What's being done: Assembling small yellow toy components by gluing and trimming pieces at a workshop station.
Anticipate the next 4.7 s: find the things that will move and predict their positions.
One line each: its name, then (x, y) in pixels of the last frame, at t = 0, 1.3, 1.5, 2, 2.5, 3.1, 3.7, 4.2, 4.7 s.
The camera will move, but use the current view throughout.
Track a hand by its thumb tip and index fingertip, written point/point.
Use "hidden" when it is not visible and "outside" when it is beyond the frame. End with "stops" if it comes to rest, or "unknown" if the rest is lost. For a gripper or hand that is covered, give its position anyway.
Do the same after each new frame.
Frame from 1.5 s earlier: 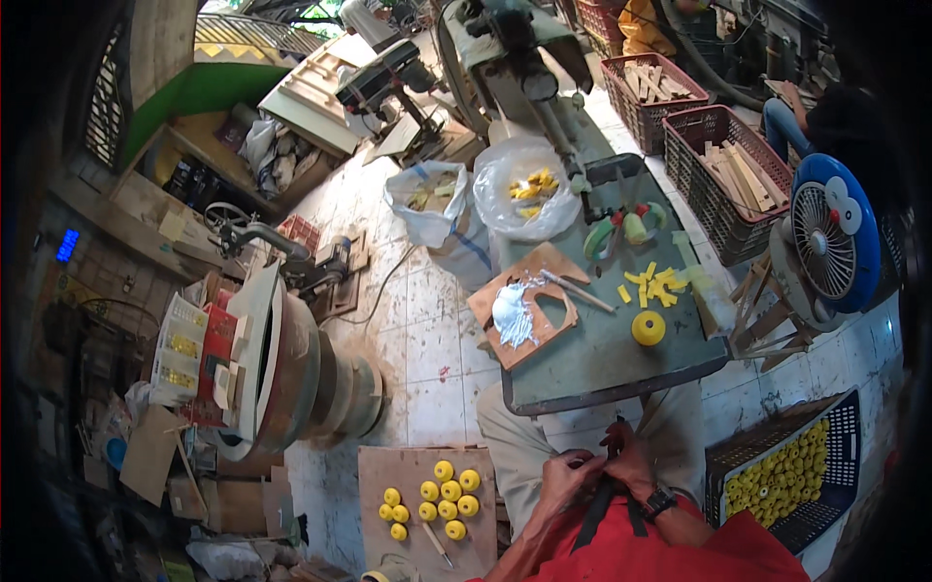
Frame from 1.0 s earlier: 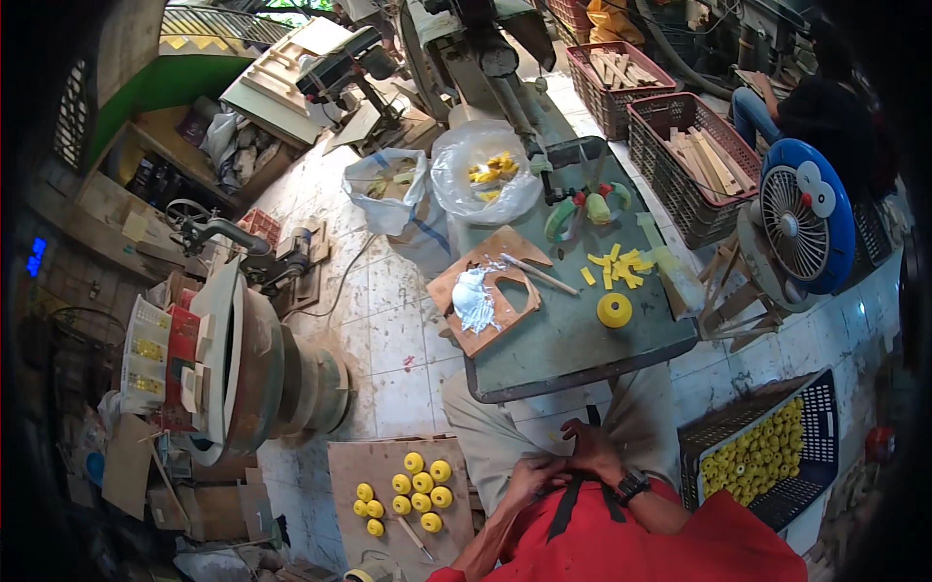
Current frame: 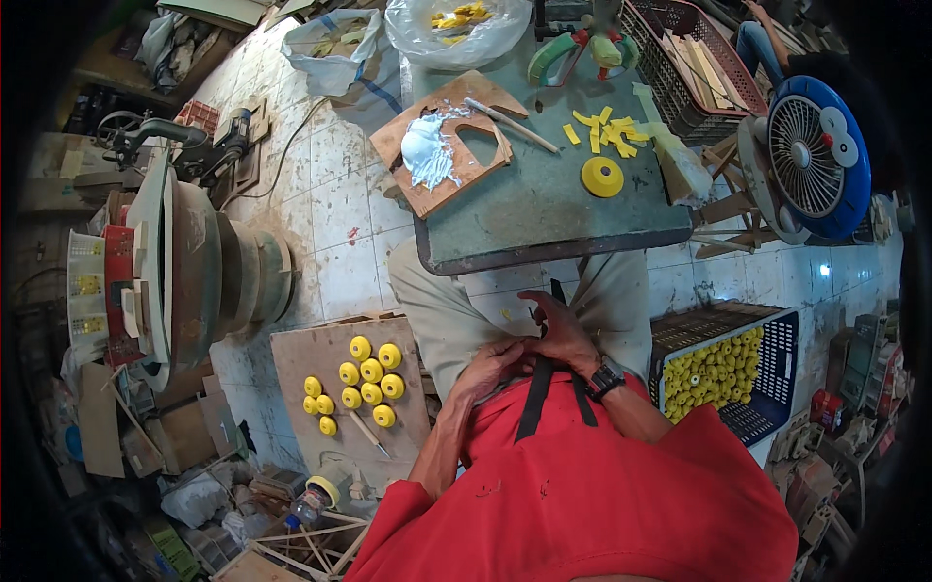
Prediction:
left hand: (519, 346)/(534, 346) (521, 338)/(523, 338) (517, 340)/(522, 341) (532, 355)/(531, 367) (544, 364)/(552, 338) (543, 361)/(548, 371) (545, 372)/(550, 359) (551, 364)/(548, 359) (514, 338)/(525, 352)
right hand: (524, 341)/(524, 298) (530, 335)/(534, 320) (528, 343)/(532, 332) (535, 367)/(597, 302) (542, 370)/(625, 329) (536, 383)/(643, 320) (546, 371)/(632, 324) (548, 372)/(611, 326) (551, 340)/(570, 317)

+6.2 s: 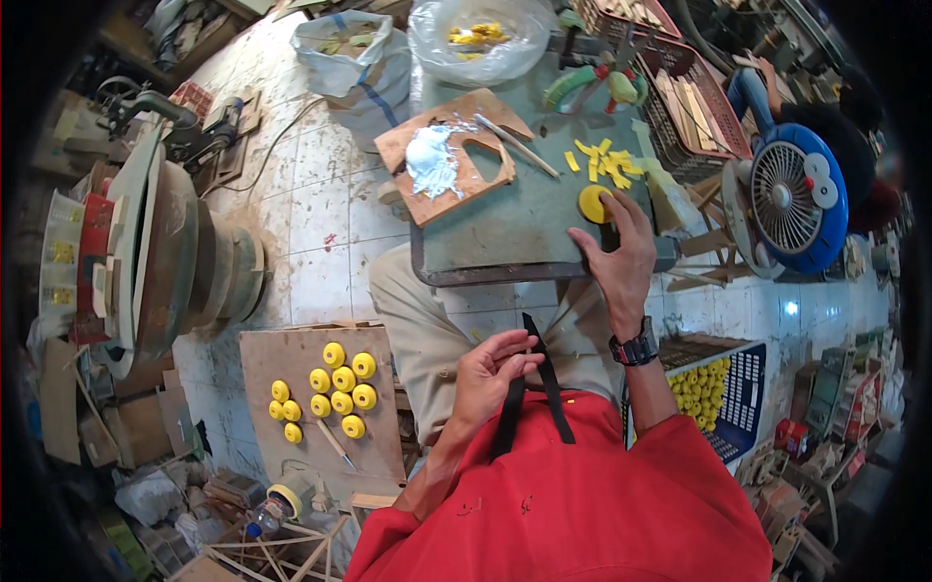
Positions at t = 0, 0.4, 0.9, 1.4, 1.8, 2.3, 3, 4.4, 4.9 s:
yellow wooden spinning top body: (594, 204) (543, 222) (522, 233) stops
small yellow strip: (571, 162) (571, 162) (571, 162) (570, 177) (537, 290) (530, 293) (530, 307) stops
left hand: (523, 355)/(525, 332) (498, 309)/(496, 297) outside (534, 319)/(522, 270) (530, 296)/(529, 276) (520, 310)/(516, 291) (532, 316)/(527, 303) (521, 310)/(509, 291) (517, 310)/(503, 290)
right hand: (588, 228)/(610, 193) (551, 247)/(564, 195) (583, 168)/(592, 165) (578, 190)/(583, 188) (548, 291)/(549, 286) (569, 308)/(565, 294) (543, 306)/(564, 263) (534, 313)/(582, 264) (536, 318)/(583, 257)

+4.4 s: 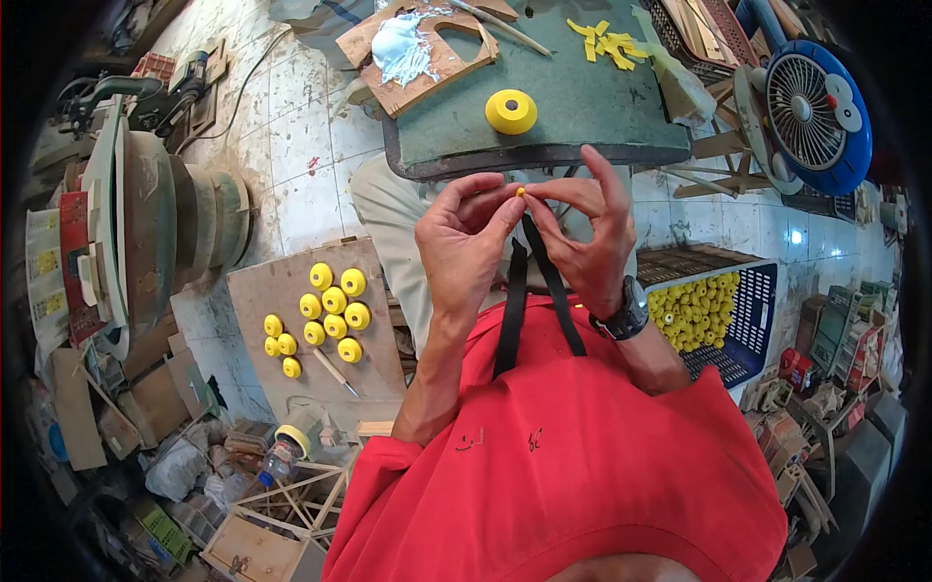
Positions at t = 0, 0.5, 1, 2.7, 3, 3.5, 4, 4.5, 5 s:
yellow wooden spinning top body: (511, 111) (511, 111) (511, 111) (536, 130) (534, 135) (522, 145) (493, 173) (491, 183) (449, 321)
left hand: (516, 197)/(500, 178) (511, 197)/(493, 176) (520, 198)/(496, 176) (557, 148)/(532, 94) (557, 156)/(532, 103) (531, 144)/(516, 116) (494, 165)/(487, 145) (488, 179)/(484, 158) (468, 323)/(463, 279)
right hand: (532, 200)/(586, 139) (535, 206)/(586, 133) (537, 206)/(564, 142) (569, 141)/(580, 88) (562, 148)/(570, 74) (600, 101)/(610, 63) (532, 60)/(529, 33) (573, 110)/(575, 100) (395, 306)/(371, 302)

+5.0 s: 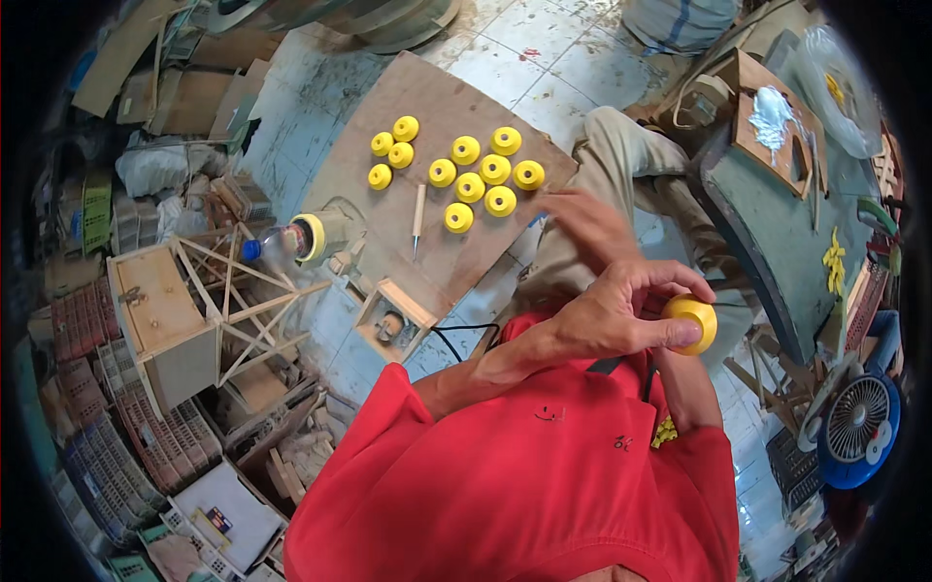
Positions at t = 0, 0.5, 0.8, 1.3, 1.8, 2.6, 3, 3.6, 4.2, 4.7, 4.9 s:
yellow wooden spinning top body: (689, 324) (543, 203) (592, 199) (766, 247) (788, 277) (786, 284) (785, 284) (783, 283) stops
awl with wooden handle: (418, 215) (416, 208) (405, 297) (742, 376) (809, 396) (798, 359) (799, 358) (794, 363) (794, 364) (795, 359) (802, 375)
left hand: (695, 339)/(709, 305) (526, 239)/(528, 171) (589, 222)/(574, 167) (757, 270)/(760, 210) (770, 300)/(786, 240) (768, 307)/(788, 251) (767, 306)/(786, 250) (766, 303)/(785, 251) (765, 301)/(784, 249) stops
right hand: (569, 237)/(558, 213) (421, 266)/(394, 255) (442, 303)/(418, 268) (698, 400)/(757, 339) (800, 384)/(823, 369) (789, 332)/(816, 332) stops

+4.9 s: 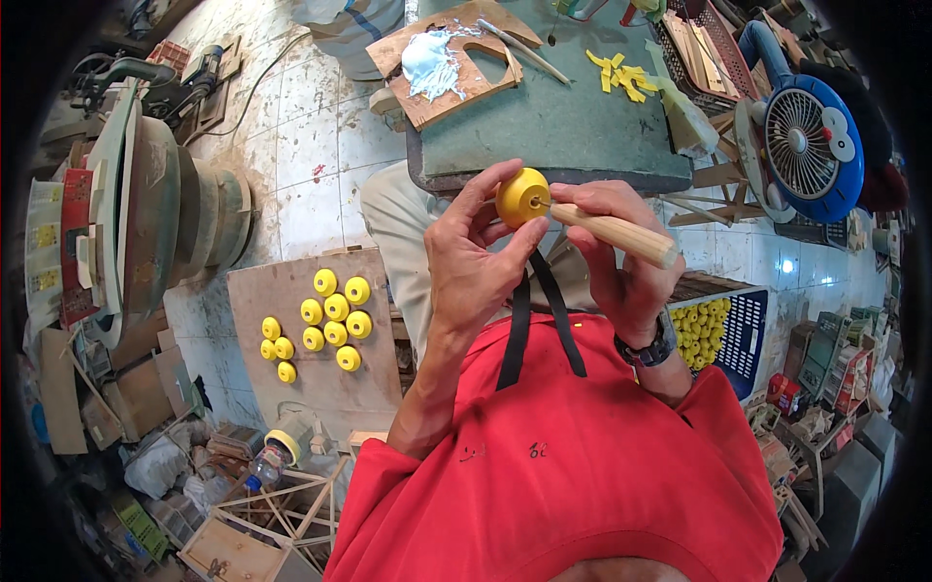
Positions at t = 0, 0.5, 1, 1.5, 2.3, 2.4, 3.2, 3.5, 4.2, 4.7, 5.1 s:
yellow wooden spinning top body: (523, 198) (498, 196) (480, 198) (521, 146) (515, 139) stops
awl with wooden handle: (630, 239) (681, 260) (670, 240) (656, 213) (629, 232) (629, 242) (574, 124) (586, 136) (589, 138) stops
small yellow strip: hidden hidden hidden hidden hidden hidden hidden hidden hidden (602, 136) (586, 122)
left hand: (543, 221)/(517, 163) (512, 201)/(491, 163) (476, 197)/(472, 171) (526, 162)/(527, 131) (558, 228)/(558, 217) (547, 219)/(548, 216) (579, 116)/(572, 116) (586, 85)/(596, 64) (583, 58)/(588, 40) (592, 130)/(594, 117) (580, 135)/(573, 114)

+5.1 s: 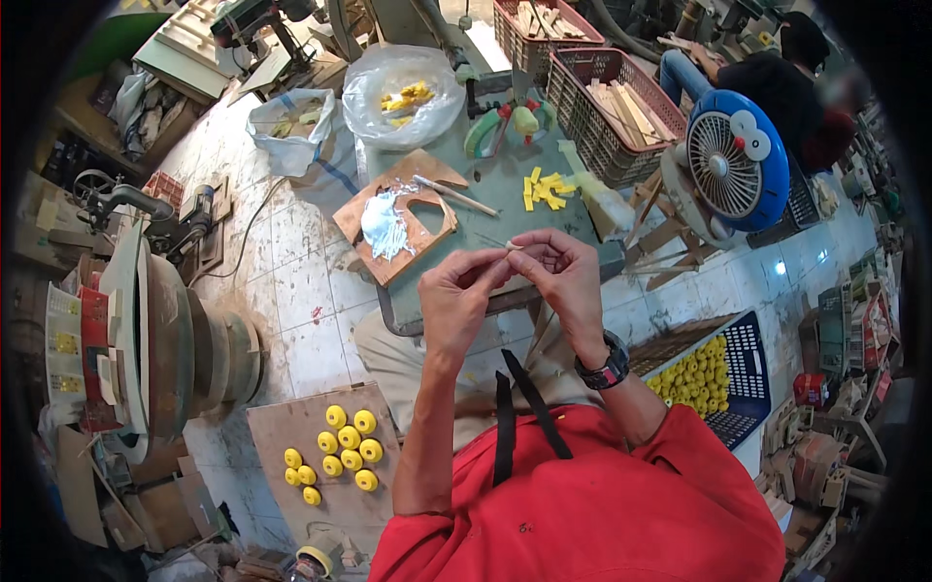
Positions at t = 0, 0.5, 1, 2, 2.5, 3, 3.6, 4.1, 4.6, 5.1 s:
small yellow strip: (510, 250) (441, 253) (440, 265) (529, 288) (516, 293) (481, 300) hidden hidden (511, 327) (504, 323)
scissors with green and red handles: (510, 119) (509, 112) (575, 166) (552, 345) (601, 288) (501, 126) (500, 136) (498, 146) hidden hidden
left hand: (506, 264)/(498, 246) (408, 252)/(435, 243) (436, 265)/(437, 255) (525, 291)/(487, 266) (512, 296)/(503, 281) (459, 319)/(478, 289) (504, 324)/(503, 307) (503, 324)/(499, 312) (507, 331)/(499, 316) (502, 326)/(488, 309)
right hand: (516, 255)/(516, 240) (518, 124)/(539, 86) (577, 181)/(605, 114) (524, 358)/(528, 320) (545, 303)/(589, 234) (493, 143)/(526, 100) (514, 316)/(525, 275) (521, 329)/(520, 292) (518, 327)/(530, 277) (515, 331)/(545, 287)

